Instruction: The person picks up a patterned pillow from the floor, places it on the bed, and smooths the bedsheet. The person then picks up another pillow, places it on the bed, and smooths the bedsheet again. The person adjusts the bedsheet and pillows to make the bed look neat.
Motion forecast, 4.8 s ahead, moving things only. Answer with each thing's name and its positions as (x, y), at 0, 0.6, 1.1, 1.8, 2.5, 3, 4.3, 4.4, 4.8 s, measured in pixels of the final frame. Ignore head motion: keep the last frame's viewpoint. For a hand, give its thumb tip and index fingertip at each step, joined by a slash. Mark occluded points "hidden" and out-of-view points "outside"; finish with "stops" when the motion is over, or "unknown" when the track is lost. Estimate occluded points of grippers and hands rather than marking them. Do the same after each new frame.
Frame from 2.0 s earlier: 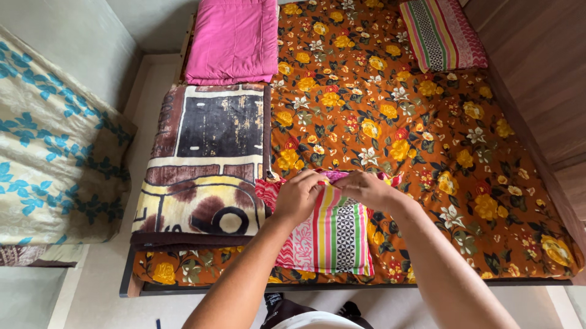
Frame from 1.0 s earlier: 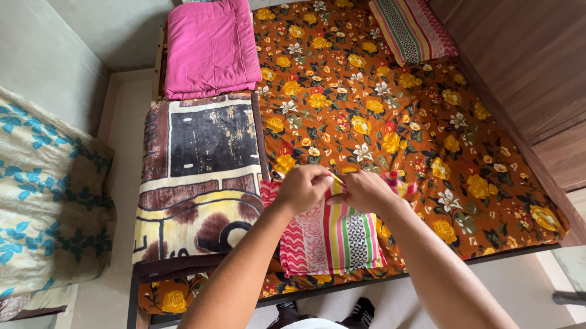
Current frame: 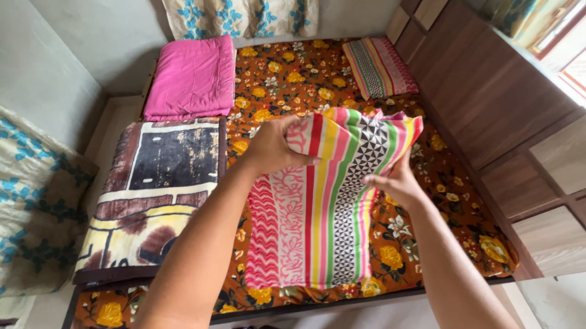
pink striped patterned pillow: (322, 199) (343, 176) (369, 147) (454, 120) (453, 169) (456, 180) (436, 171) stops
left hand: (317, 164)/(311, 132) (284, 162)/(280, 156) (327, 116)/(327, 111) (461, 109)/(439, 71) (442, 143)/(409, 112) (450, 154)/(421, 130) (437, 181)/(417, 170) (438, 171)/(418, 155) (448, 134)/(454, 118)
right hand: (364, 176)/(393, 129) (402, 140)/(396, 134) (424, 174)/(472, 144) (523, 122)/(577, 79) (506, 145)/(535, 110) (499, 154)/(513, 126) (459, 161)/(467, 150) (455, 158)/(465, 147) (446, 131)/(454, 119)

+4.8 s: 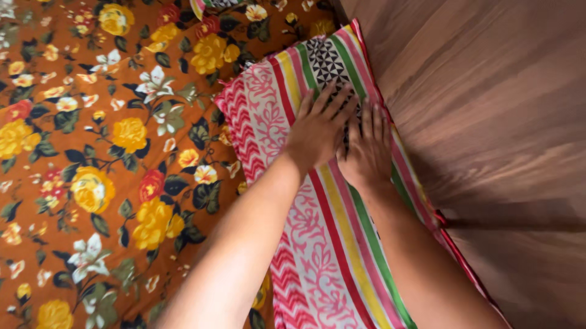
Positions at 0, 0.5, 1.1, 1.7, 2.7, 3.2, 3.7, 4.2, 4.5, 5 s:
left hand: (340, 146)/(354, 101) (357, 79)/(354, 46) (280, 103)/(263, 75) (295, 136)/(269, 106) (339, 327)/(309, 276) outside unknown
right hand: (338, 136)/(355, 102) (339, 125)/(367, 92) (313, 91)/(335, 56) (319, 124)/(334, 92) (396, 298)/(420, 260) outside unknown

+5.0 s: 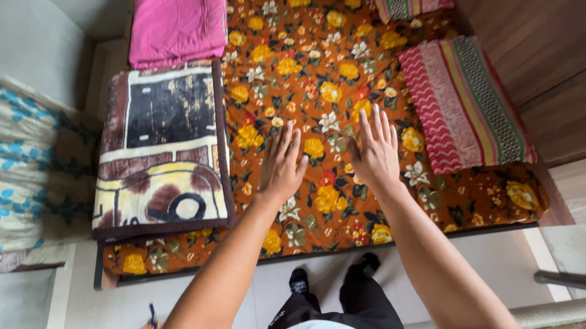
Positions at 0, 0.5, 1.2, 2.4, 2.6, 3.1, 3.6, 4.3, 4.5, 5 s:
left hand: (306, 156)/(297, 128) (269, 246)/(264, 233) (237, 286)/(237, 284) (330, 274)/(332, 270) (337, 299)/(337, 291) (337, 306)/(329, 283) (363, 309)/(363, 294) (391, 261)/(385, 233) (393, 266)/(386, 237) (308, 235)/(292, 215)
right hand: (349, 139)/(364, 111) (305, 233)/(312, 203) (311, 272)/(310, 269) (397, 275)/(394, 270) (380, 284)/(385, 280) (372, 299)/(383, 282) (403, 292)/(411, 283) (416, 253)/(429, 237) (417, 244)/(437, 234) (399, 227)/(418, 214)

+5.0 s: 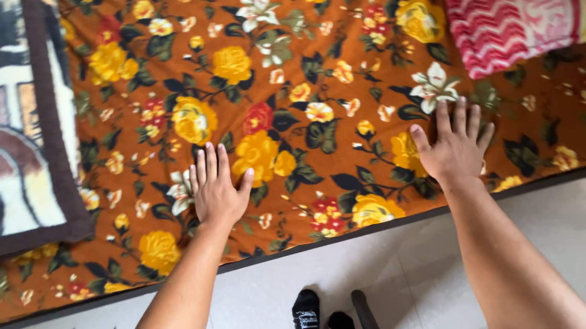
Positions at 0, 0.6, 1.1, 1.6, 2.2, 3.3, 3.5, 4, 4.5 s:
left hand: (252, 169)/(220, 142) (141, 234)/(101, 215) (144, 237)/(102, 217) (140, 253)/(108, 224) (114, 278)/(97, 244) outside outside outside outside
right hand: (408, 125)/(441, 95) (291, 159)/(311, 120) (131, 244)/(129, 212) (145, 239)/(135, 210) (157, 229)/(155, 200) outside outside outside (47, 326)/(42, 301)

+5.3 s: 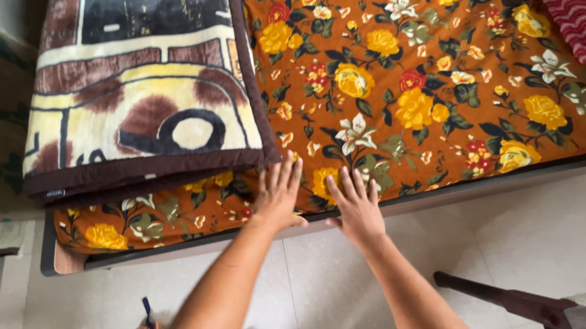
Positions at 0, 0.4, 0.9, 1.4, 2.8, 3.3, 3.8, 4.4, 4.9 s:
left hand: (307, 226)/(297, 159) (325, 207)/(302, 160) (317, 120)/(305, 91) (342, 93)/(329, 75) (361, 104)/(356, 108) (373, 88)/(350, 76) (444, 81)/(421, 62) (509, 77)/(492, 56) (574, 40)/(546, 27)
right hand: (328, 222)/(329, 174) (332, 190)/(332, 166) (317, 120)/(318, 96) (388, 73)/(403, 58) (385, 95)/(391, 72) (446, 82)/(456, 64) (529, 81)/(545, 65) (560, 73)/(574, 60) outside

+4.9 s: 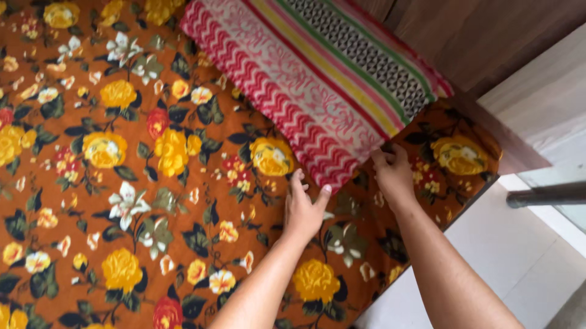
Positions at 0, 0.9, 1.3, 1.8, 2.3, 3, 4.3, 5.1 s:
pink striped patterned pillow: (311, 78) (369, 59) (406, 36) stops
left hand: (329, 189)/(299, 169) (379, 156)/(337, 135) (459, 212)/(444, 172) (497, 165)/(500, 136) (533, 131)/(522, 106) (548, 142)/(555, 108) (186, 211)/(153, 194) (71, 224)/(34, 226)
right hand: (375, 151)/(396, 145) (451, 123)/(493, 109) (484, 144)/(512, 122) (519, 138)/(537, 118) (529, 143)/(551, 122) (554, 147)/(547, 139) (230, 164)/(234, 133) (178, 132)/(185, 98)

